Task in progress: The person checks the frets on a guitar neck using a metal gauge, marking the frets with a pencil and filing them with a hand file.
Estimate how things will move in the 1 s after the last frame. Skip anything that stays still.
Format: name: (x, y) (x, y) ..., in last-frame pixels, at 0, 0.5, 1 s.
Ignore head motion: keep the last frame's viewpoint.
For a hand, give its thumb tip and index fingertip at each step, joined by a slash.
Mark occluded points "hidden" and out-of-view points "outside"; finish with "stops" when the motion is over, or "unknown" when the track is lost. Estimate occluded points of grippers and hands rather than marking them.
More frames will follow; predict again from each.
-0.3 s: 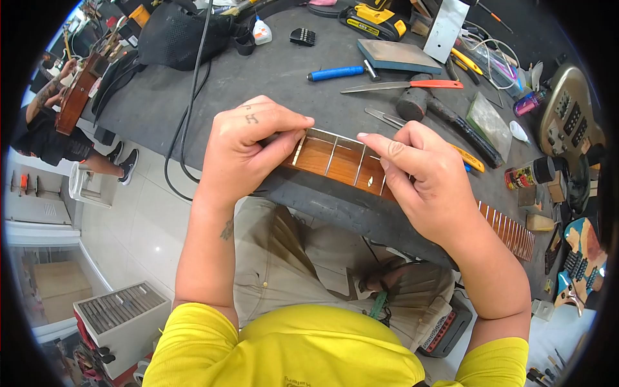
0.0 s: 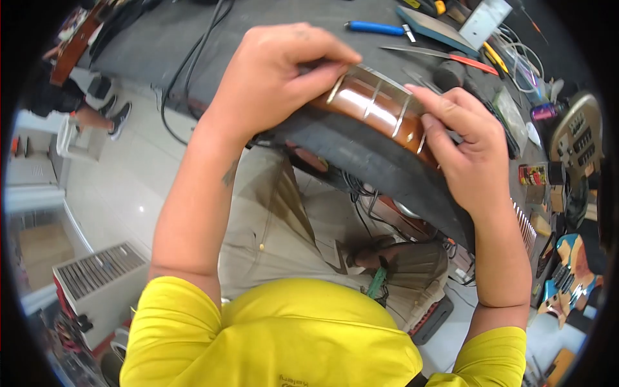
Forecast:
flat metal fret gauge: (380, 81) (390, 86) (395, 81)
left hand: (335, 61)/(350, 53) (345, 65)/(354, 55) (332, 61)/(351, 37)
right hand: (431, 116)/(411, 86) (431, 112)/(413, 82) (448, 110)/(439, 91)

